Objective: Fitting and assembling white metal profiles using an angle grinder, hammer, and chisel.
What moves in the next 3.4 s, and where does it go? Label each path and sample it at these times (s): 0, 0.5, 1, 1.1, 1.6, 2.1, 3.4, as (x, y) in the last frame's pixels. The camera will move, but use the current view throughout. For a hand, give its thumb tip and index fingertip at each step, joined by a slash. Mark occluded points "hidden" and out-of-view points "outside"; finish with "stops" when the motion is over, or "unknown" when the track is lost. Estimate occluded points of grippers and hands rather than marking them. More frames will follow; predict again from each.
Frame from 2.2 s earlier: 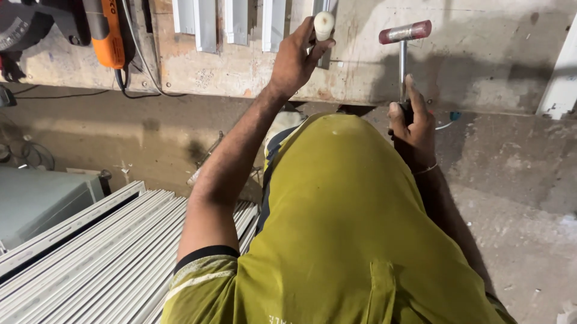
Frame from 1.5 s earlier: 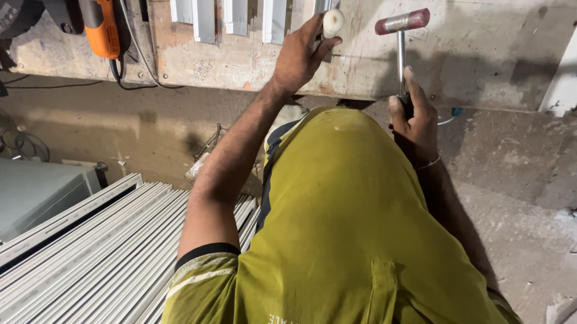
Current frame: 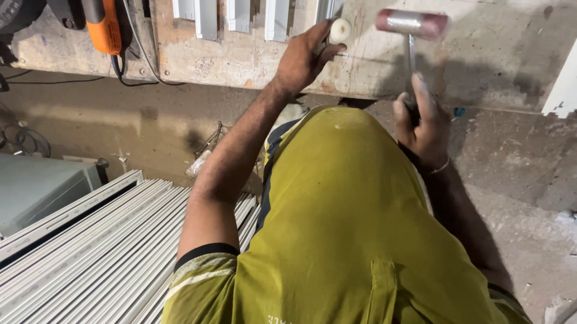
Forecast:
red-faced mallet hammer: (412, 63) (378, 61) (363, 47) (350, 49) (349, 41) (347, 41) (380, 63)
white-handled chisel: (338, 32) (334, 37) (333, 39) (332, 41) (318, 34) (318, 34) (322, 39)
left hand: (344, 49)/(336, 25) (343, 54)/(337, 25) (339, 57)/(336, 25) (339, 56)/(334, 26) (328, 50)/(323, 23) (330, 52)/(324, 25) (332, 55)/(328, 27)
right hand: (399, 101)/(416, 74) (392, 99)/(396, 71) (369, 71)/(370, 42) (358, 68)/(355, 43) (355, 68)/(354, 42) (353, 69)/(352, 43) (382, 91)/(380, 66)

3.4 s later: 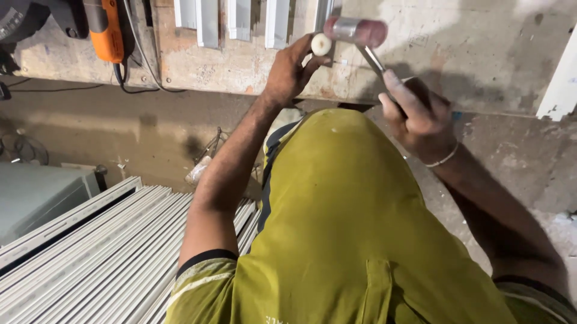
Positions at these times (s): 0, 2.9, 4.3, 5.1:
red-faced mallet hammer: (377, 67) (431, 8) outside outside
white-handled chisel: (320, 45) outside stops
white metal profile: (324, 9) (324, 9) outside outside
left hand: (330, 60)/(325, 33) outside outside outside
right hand: (379, 94)/(377, 70) (386, 44)/(413, 26) (386, 14)/(401, 5) (408, 20)/(419, 8)

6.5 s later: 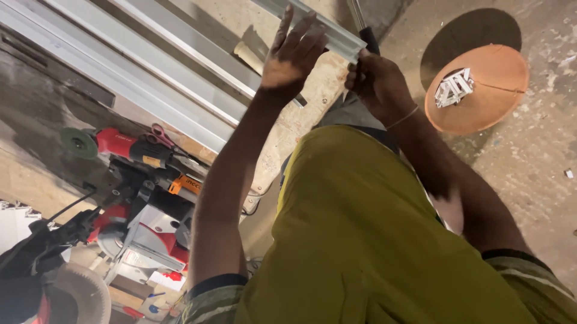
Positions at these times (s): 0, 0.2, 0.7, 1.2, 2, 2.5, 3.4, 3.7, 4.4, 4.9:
red-faced mallet hammer: (361, 22) (361, 22) (353, 39) (379, 64) (382, 73) (374, 75) (367, 78) (337, 41) (343, 62) (343, 62)
white-handled chisel: (261, 70) (261, 70) (276, 82) (254, 55) (314, 53) (308, 70) (244, 99) (274, 72) (268, 91) (268, 91)
white metal profile: (320, 27) (283, 46) (283, 46) (283, 46) (283, 46) (283, 46) (283, 46) (283, 46) (250, 26) outside
left hand: (321, 50)/(323, 37) (298, 54)/(305, 53) (269, 58)/(249, 38) (272, 54)/(269, 44) (335, 61)/(322, 30) (333, 74)/(330, 54) (260, 85)/(257, 78) (285, 58)/(255, 49) (296, 59)/(279, 53) (314, 43)/(311, 52)
right hand: (366, 53)/(358, 62) (368, 67)/(362, 68) (361, 48)/(367, 29) (389, 68)/(381, 67) (382, 75)/(375, 76) (397, 87)/(396, 77) (384, 82)/(384, 51) (354, 53)/(345, 41) (325, 73)/(325, 68) (335, 69)/(339, 59)

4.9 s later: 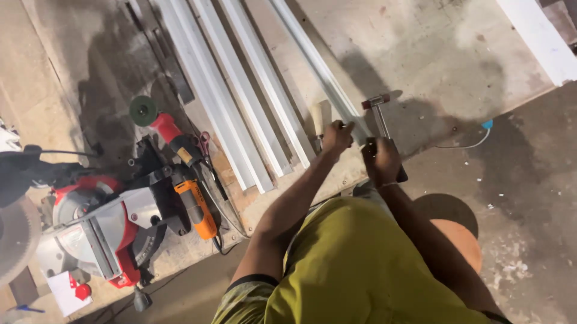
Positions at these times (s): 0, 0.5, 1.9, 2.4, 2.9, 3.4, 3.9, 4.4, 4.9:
red-faced mallet hammer: (385, 131) (385, 131) (385, 131) (385, 131) (385, 131) (385, 131) (387, 135) (394, 132) (398, 132)
white-handled chisel: (319, 131) (319, 131) (319, 131) (319, 131) (319, 131) (319, 131) (327, 120) (321, 120) (336, 125)
white metal profile: (311, 56) (333, 81) (320, 115) (326, 106) (345, 89) (352, 107) (346, 114) stops
left hand: (354, 123)/(348, 128) (371, 128)/(368, 136) (363, 137)/(370, 141) (373, 117)/(384, 125) (369, 115)/(367, 123) (363, 120)/(354, 114) (344, 117)/(330, 117) (350, 121)/(337, 109) (363, 128)/(343, 119)
right hand: (365, 145)/(370, 140) (388, 145)/(390, 145) (388, 163)/(394, 159) (404, 142)/(411, 140) (404, 147)/(411, 140) (389, 144)/(391, 137) (403, 154)/(406, 139) (411, 151)/(419, 139) (410, 150)/(417, 136)

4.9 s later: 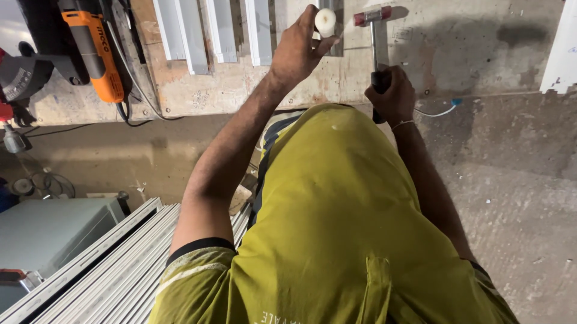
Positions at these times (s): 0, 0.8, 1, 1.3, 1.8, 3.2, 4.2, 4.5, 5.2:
red-faced mallet hammer: (375, 65) (379, 63) (382, 64) (397, 60) (381, 77) (314, 35) stops
white-handled chisel: (325, 25) (328, 35) (327, 30) (330, 35) (331, 42) (296, 61) (301, 49) (241, 87) (151, 102)
white metal profile: (330, 7) (330, 7) (330, 7) (330, 7) (330, 7) outside outside outside outside
white metal profile: (259, 30) (259, 30) (259, 30) (259, 30) (259, 30) (259, 30) (259, 30) (259, 30) outside
left hand: (337, 40)/(320, 15) (339, 47)/(324, 28) (338, 42)/(323, 17) (342, 47)/(327, 29) (344, 52)/(331, 30) (293, 74)/(284, 64) (285, 66)/(274, 50) (249, 94)/(240, 88) (206, 106)/(202, 109)
right hand: (370, 88)/(384, 75) (373, 87)/(388, 73) (375, 88)/(387, 70) (389, 87)/(397, 75) (384, 97)/(394, 81) (345, 16)/outside (517, 24)/(528, 23) (471, 24)/(497, 12) outside

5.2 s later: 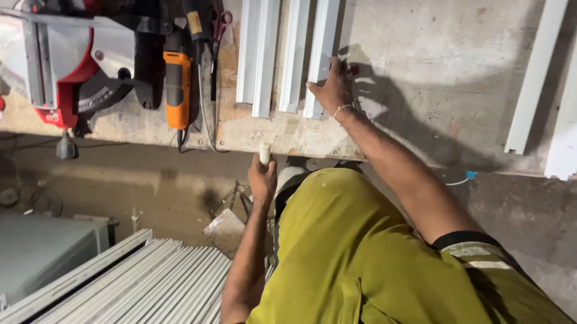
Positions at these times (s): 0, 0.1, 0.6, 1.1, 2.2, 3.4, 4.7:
red-faced mallet hammer: (357, 104) (357, 104) (357, 104) (357, 104) (442, 192) (432, 180) (459, 173)
white-handled chisel: (264, 157) (264, 161) (301, 151) (342, 133) (412, 114) (418, 122) (415, 130)
white metal profile: (323, 45) (327, 40) (436, 66) (433, 121) stops
left hand: (274, 161)/(268, 162) (273, 162)/(268, 163) (311, 152)/(305, 153) (349, 140)/(347, 135) (419, 122)/(411, 118) (426, 130)/(424, 121) (420, 140)/(418, 126)
right hand: (309, 86)/(332, 60) (315, 81)/(338, 56) (417, 122)/(410, 124) (402, 135)/(407, 127) (429, 214)/(434, 208) (425, 207)/(436, 196) (455, 195)/(465, 184)

